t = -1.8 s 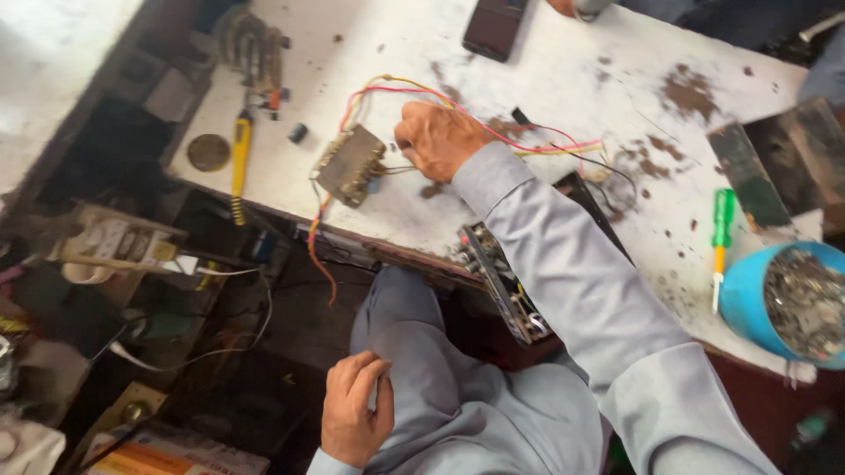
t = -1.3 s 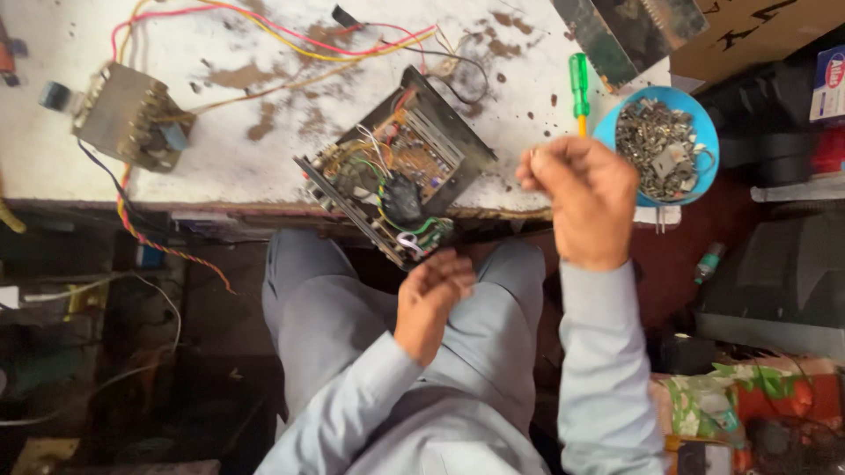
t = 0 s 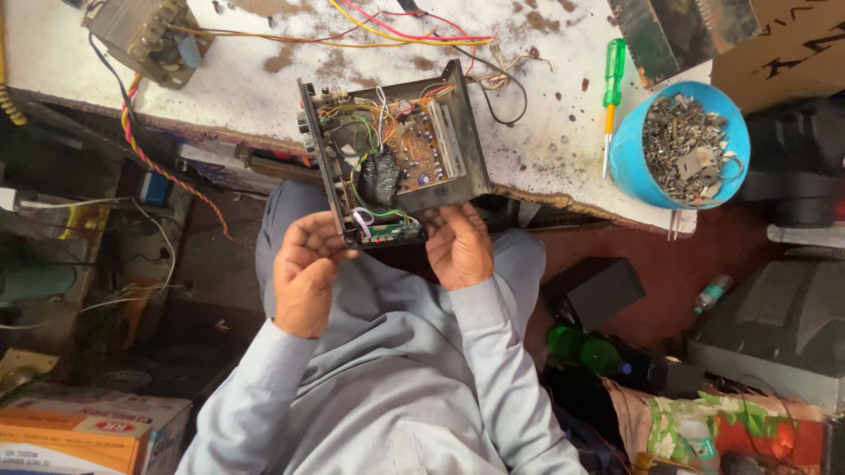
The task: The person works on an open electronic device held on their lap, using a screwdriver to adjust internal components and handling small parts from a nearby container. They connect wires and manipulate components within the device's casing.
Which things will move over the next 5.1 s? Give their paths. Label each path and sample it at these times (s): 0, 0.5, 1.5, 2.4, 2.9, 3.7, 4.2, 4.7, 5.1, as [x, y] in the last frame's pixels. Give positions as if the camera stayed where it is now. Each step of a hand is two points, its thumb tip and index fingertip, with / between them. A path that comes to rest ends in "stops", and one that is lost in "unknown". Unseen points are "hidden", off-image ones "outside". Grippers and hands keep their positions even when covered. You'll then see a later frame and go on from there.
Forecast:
left hand: [330, 267]/[331, 218] [300, 272]/[288, 231] [445, 240]/[455, 223] [442, 249]/[442, 207] [435, 221]/[439, 199] stops
right hand: [445, 207]/[451, 199] [444, 213]/[451, 209] [491, 200]/[456, 188] [572, 168]/[579, 159] [537, 175]/[542, 175] [548, 194]/[553, 185] [574, 138]/[580, 139] [452, 200]/[457, 189] [456, 205]/[457, 192]

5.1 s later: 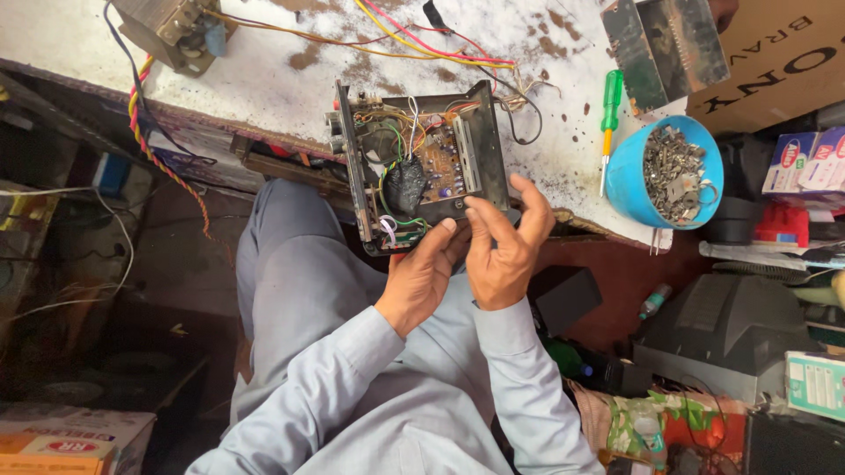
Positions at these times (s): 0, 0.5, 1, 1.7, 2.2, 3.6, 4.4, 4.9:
open black amplifier chassis: [420, 164] [418, 154] [420, 153] [421, 152] [420, 151] stops
small green circuit board module with black faceplate: [403, 243] [407, 237] [414, 244] [427, 231] [439, 223] [433, 202] [427, 204] [424, 212]
left hand: [448, 226]/[451, 207] [431, 245]/[445, 214] [388, 255]/[438, 224] [437, 245]/[443, 218] [446, 236]/[449, 202] [443, 209]/[448, 194] [437, 210]/[448, 195] [438, 219]/[443, 204]
right hand: [469, 211]/[472, 199] [461, 236]/[471, 224] [428, 259]/[446, 229] [467, 222]/[467, 210] [473, 203]/[469, 192] [456, 189]/[449, 167] [455, 193]/[450, 169] [460, 203]/[469, 185]

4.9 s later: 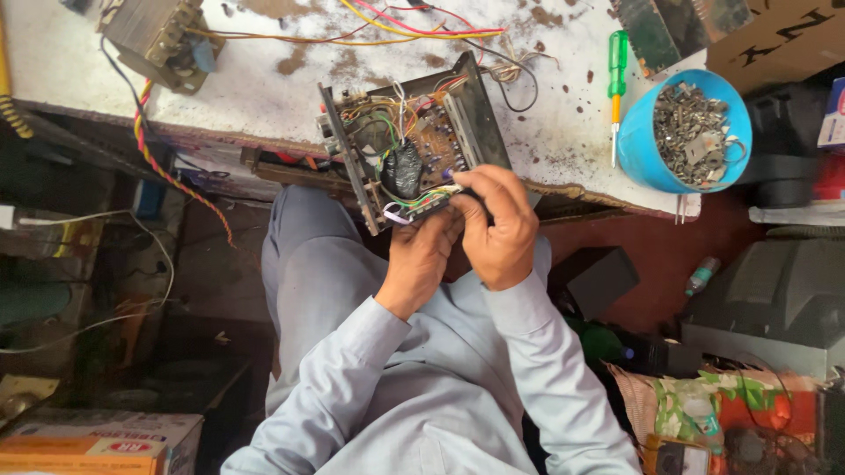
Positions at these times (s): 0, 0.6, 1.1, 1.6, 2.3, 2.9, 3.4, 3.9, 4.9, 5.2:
open black amplifier chassis: [415, 140] [414, 146] [408, 149] [402, 148] [401, 146] [398, 152] [393, 157] [393, 164] [402, 153] [395, 151]
left hand: [443, 211]/[447, 195] [455, 221]/[456, 202] [448, 217]/[460, 196] [442, 219]/[449, 204] [444, 217]/[450, 212] [445, 213]/[450, 202] [446, 214]/[445, 210] [443, 225]/[443, 214] [419, 219]/[445, 196] [408, 214]/[442, 198]
right hand: [458, 193]/[464, 173] [464, 199]/[474, 177] [486, 211]/[494, 198] [477, 194]/[485, 172] [469, 192]/[480, 172] [475, 193]/[481, 176] [475, 198]/[481, 178] [471, 201]/[480, 192] [414, 212]/[435, 178] [414, 208]/[419, 172]

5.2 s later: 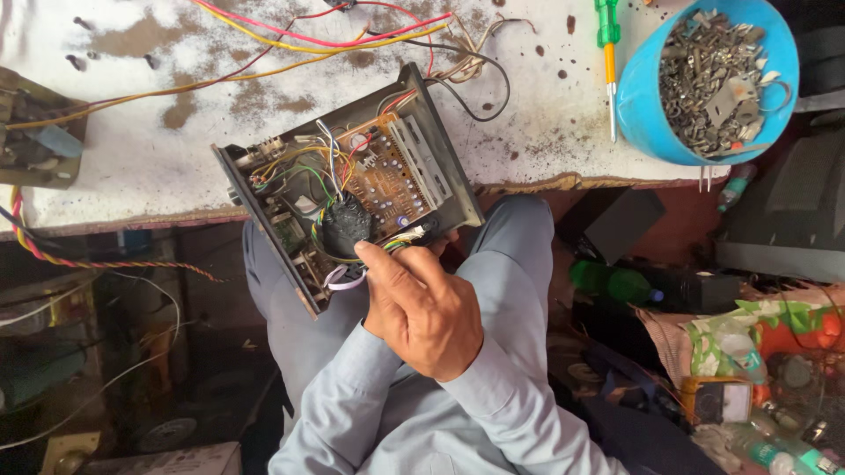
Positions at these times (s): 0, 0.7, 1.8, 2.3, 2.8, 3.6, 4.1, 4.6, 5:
open black amplifier chassis: [347, 186] [350, 189] [353, 185] [353, 187] [358, 187] [361, 195] [357, 190] [348, 190] [359, 174]
small green circuit board module with black faceplate: [404, 240] [399, 252] [396, 250] [400, 250] [402, 253] [400, 256] [396, 256] [387, 254] [362, 261]
left hand: [378, 260]/[416, 225] [421, 244]/[429, 226] [418, 242]/[424, 238] [422, 250]/[430, 243] [421, 244]/[429, 230] [408, 266]/[423, 241] [413, 275]/[423, 244] [403, 268]/[412, 238] [397, 255]/[408, 239]
right hand: [373, 279]/[366, 242] [430, 254]/[462, 227] [439, 243]/[440, 219] [443, 238]/[440, 220] [446, 239]/[444, 216] [446, 244]/[443, 222] [445, 252]/[444, 228] [435, 269]/[433, 249] [361, 276]/[359, 253]

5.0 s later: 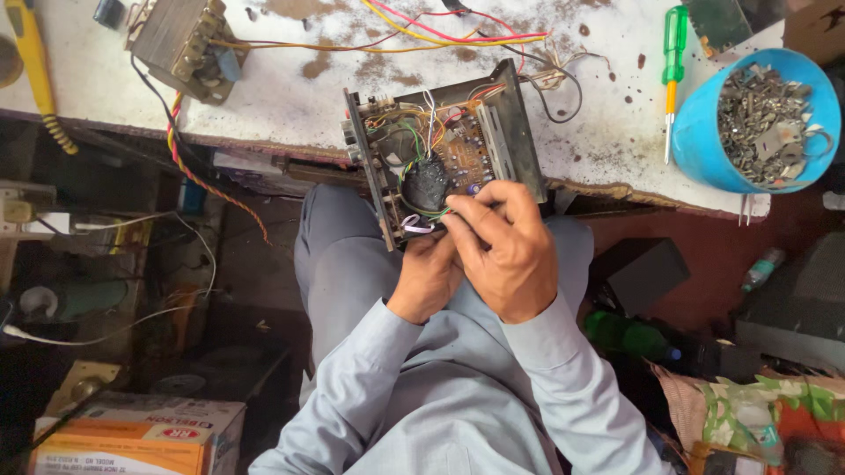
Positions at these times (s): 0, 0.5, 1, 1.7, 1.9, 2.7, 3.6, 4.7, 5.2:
open black amplifier chassis: [442, 153] [441, 152] [441, 156] [443, 158] [442, 157] [433, 157] [449, 150] [460, 165] [454, 161]
small green circuit board module with black faceplate: [437, 220] [439, 218] [465, 214] [464, 218] [465, 215] [455, 219] [462, 205] [474, 224] [468, 218]
left hand: [459, 231]/[471, 219] [458, 226]/[475, 219] [470, 227]/[481, 222] [478, 226]/[484, 211] [477, 225]/[482, 208] [468, 228]/[477, 217] [467, 218]/[480, 196] [482, 227]/[493, 204] [484, 220]/[493, 198]
right hand: [446, 221]/[454, 196] [450, 220]/[456, 195] [513, 223]/[515, 201] [505, 227]/[510, 201] [506, 227]/[513, 202] [503, 234]/[505, 204] [524, 188]/[526, 169] [539, 28]/[537, 42] [514, 207]/[518, 197]

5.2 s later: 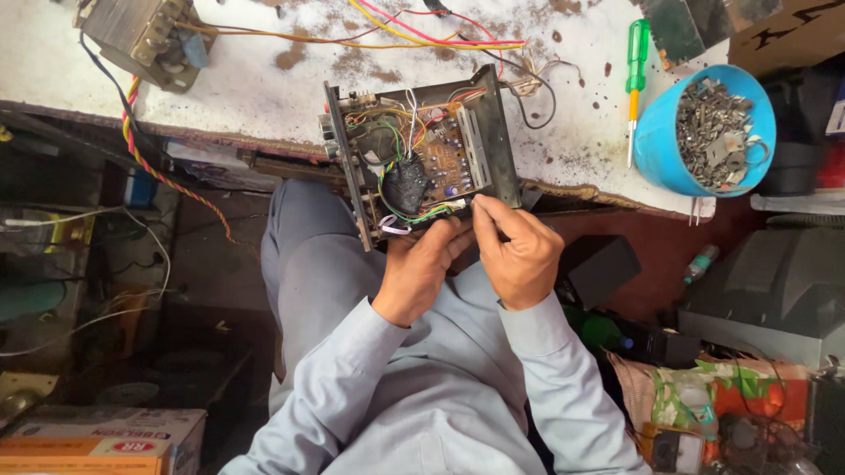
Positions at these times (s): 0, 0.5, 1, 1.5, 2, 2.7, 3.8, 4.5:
right hand: [480, 205]/[484, 195] [474, 212]/[473, 189] [483, 211]/[484, 189] [478, 201]/[482, 191] [479, 205]/[485, 195] [477, 209]/[480, 194] [484, 198]/[489, 190] [485, 234]/[477, 196]

